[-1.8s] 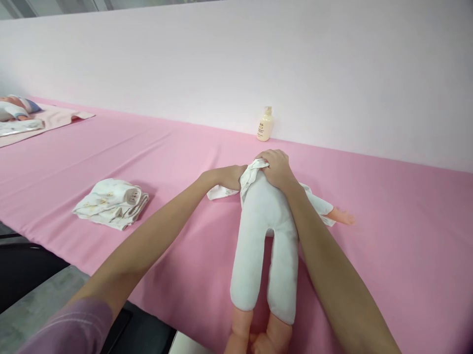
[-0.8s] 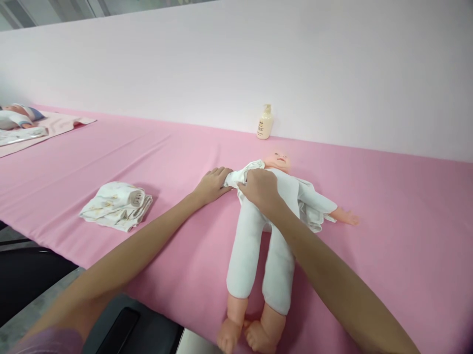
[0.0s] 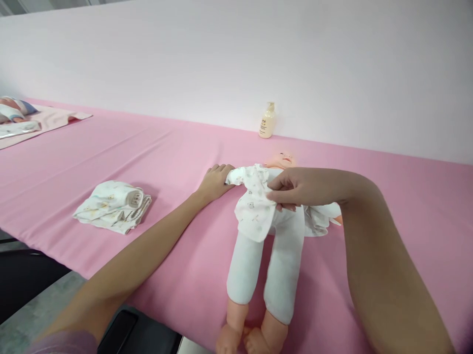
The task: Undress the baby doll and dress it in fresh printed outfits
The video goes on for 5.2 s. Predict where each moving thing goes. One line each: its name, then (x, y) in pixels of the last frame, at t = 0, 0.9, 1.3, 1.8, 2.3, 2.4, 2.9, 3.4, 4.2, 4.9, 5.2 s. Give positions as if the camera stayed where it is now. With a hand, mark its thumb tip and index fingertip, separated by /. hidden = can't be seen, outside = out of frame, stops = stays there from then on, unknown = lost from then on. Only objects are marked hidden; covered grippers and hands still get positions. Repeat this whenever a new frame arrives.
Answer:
baby doll with white cloth body: (272, 214) (270, 210) (265, 210) (262, 209) stops
white printed baby shirt: (260, 197) (259, 204) (287, 203) (300, 207) (304, 210) (305, 211) (304, 207) (313, 208) (309, 208) (315, 208) (317, 206)
left hand: (240, 182)/(234, 174) (268, 171)/(277, 160) (319, 195)/(315, 187) (308, 184)/(308, 178) (309, 197)/(310, 186) (312, 195)/(319, 185) (302, 180)/(320, 175) (299, 186)/(315, 180) (319, 193)/(326, 179) (313, 194)/(311, 191) unknown
right hand: (264, 202)/(287, 210) (335, 217)/(337, 214) (342, 200)/(363, 178) (328, 201)/(325, 206) unknown

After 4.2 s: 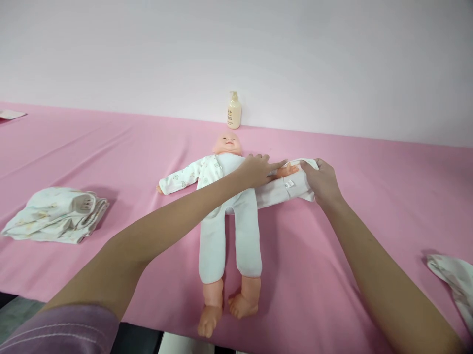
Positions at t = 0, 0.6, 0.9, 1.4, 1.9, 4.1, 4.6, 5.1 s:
white printed baby shirt: (266, 189) (268, 188) (263, 185) (241, 183) (232, 191) (231, 181) stops
left hand: (277, 175)/(284, 162) (274, 177)/(273, 175) unknown
right hand: (300, 163)/(305, 168) (303, 160)/(310, 166) (271, 167)/(278, 169) (239, 181)/(244, 178) (254, 167)/(253, 178) (261, 158)/(258, 161) (260, 168)/(254, 182) (248, 172)/(254, 185)

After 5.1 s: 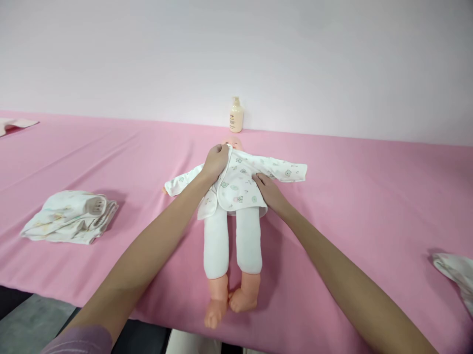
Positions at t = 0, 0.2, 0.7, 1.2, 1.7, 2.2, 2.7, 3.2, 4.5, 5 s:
baby doll with white cloth body: (233, 197) (230, 197) (225, 201) (226, 202) (226, 201) (227, 200) (226, 198) (226, 199) (224, 204) (228, 197)
white printed baby shirt: (234, 182) (233, 184) (233, 188) (234, 190) (232, 185) (232, 185) (233, 183) (233, 184) (226, 179) (241, 173)
left hand: (227, 146)/(226, 153) (227, 147)/(224, 154) (237, 149)/(231, 157) (252, 162)/(240, 163) (237, 150)/(231, 155) (236, 151)/(229, 155) (235, 152)/(230, 156) (236, 152)/(230, 156) (214, 209)/(203, 190) (204, 213)/(203, 196)
right hand: (252, 173)/(257, 186) (252, 181)/(266, 191) (271, 189)/(277, 195) (310, 208)/(310, 203) (305, 176)/(303, 181) (306, 161)/(295, 160) (285, 185)/(285, 172) (268, 172)/(271, 166) (235, 196)/(243, 199) (254, 213)/(267, 200)

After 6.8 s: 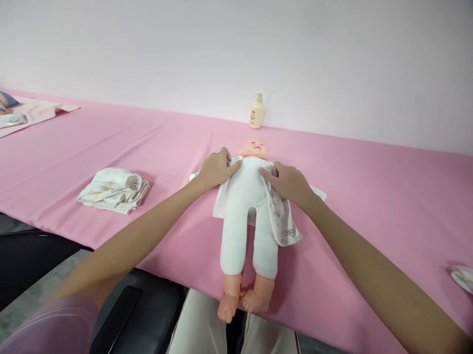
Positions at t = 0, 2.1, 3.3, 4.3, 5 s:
baby doll with white cloth body: (252, 199) (252, 199) (252, 199) (252, 199) (261, 189)
white printed baby shirt: (266, 192) (265, 166) (254, 160) (263, 173) (261, 176)
left hand: (240, 162)/(231, 162) (274, 146)/(262, 151) (237, 177)/(229, 183) (231, 165)/(225, 160) (215, 163)/(209, 162)

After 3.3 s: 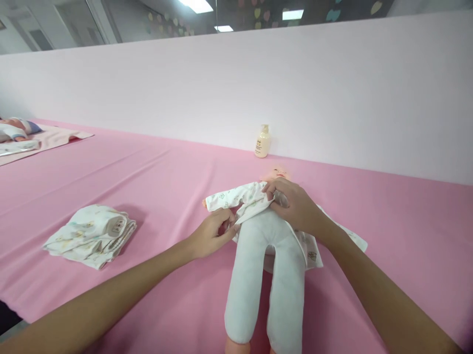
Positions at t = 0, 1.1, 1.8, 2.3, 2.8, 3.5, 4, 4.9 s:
white printed baby shirt: (260, 202) (271, 216) (268, 217) (268, 217) (268, 216) (267, 216) (275, 217) (276, 217)
left hand: (239, 224)/(229, 229) (233, 203)/(226, 195) (214, 199)/(208, 196) (213, 203)/(205, 196) (247, 205)/(242, 196) (269, 190)/(272, 176) (302, 197)/(296, 198) (295, 188)/(292, 189)
right hand: (272, 201)/(272, 201) (318, 199)/(317, 195) (335, 232)/(335, 223) (341, 232)/(347, 218) (299, 215)/(311, 219) (338, 217)/(327, 213) (339, 226)/(332, 225) (349, 235)/(349, 239)

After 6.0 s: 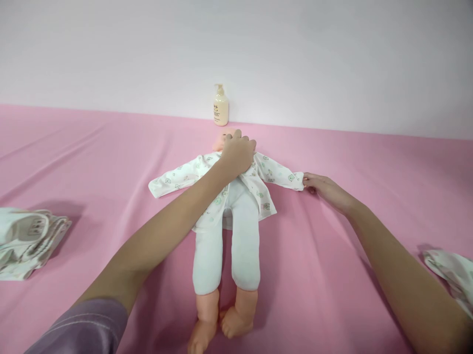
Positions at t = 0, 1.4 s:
white printed baby shirt: (236, 182) (230, 174)
left hand: (253, 150)/(251, 152) (267, 220)/(260, 216)
right hand: (302, 181)/(293, 182) (303, 174)/(303, 178)

